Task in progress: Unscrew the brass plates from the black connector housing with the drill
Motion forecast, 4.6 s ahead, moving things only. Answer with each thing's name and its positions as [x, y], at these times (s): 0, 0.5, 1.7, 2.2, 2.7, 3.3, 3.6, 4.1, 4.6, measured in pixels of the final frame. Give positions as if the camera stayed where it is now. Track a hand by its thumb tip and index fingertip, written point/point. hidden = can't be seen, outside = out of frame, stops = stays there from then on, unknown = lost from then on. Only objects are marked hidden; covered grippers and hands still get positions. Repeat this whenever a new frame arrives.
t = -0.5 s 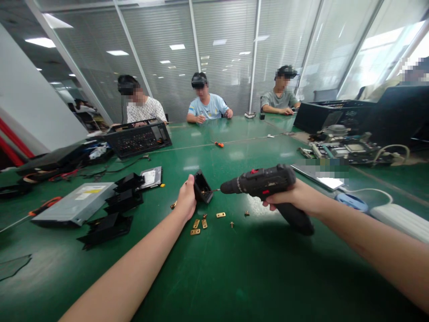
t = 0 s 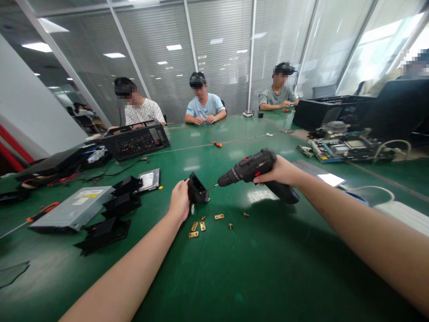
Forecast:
black and red cordless drill: [253, 167] [253, 168] [254, 171] [252, 176] [253, 175] [257, 164] [256, 165] [256, 165] [254, 168]
right hand: [254, 183]/[252, 173] [252, 185]/[275, 143] [252, 184]/[283, 147] [254, 190]/[272, 152] [255, 188]/[272, 150] [256, 181]/[278, 141] [256, 181]/[277, 141] [255, 182]/[275, 142] [254, 182]/[278, 144]

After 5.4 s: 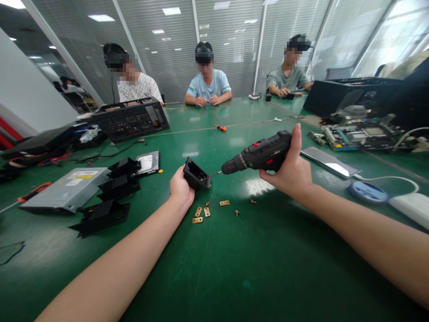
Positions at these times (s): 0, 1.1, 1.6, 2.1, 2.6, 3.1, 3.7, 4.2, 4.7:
left hand: [186, 165]/[189, 166] [186, 165]/[189, 167] [184, 163]/[188, 165] [182, 163]/[187, 164] [182, 163]/[188, 164] [185, 166]/[187, 168] [187, 173]/[187, 169] [193, 173]/[195, 168] [193, 175]/[199, 185]
right hand: [264, 170]/[298, 127] [264, 169]/[299, 127] [264, 169]/[298, 127] [264, 169]/[297, 126] [259, 168]/[283, 137] [255, 171]/[274, 156] [257, 168]/[274, 155] [262, 167]/[274, 158] [262, 167]/[274, 158]

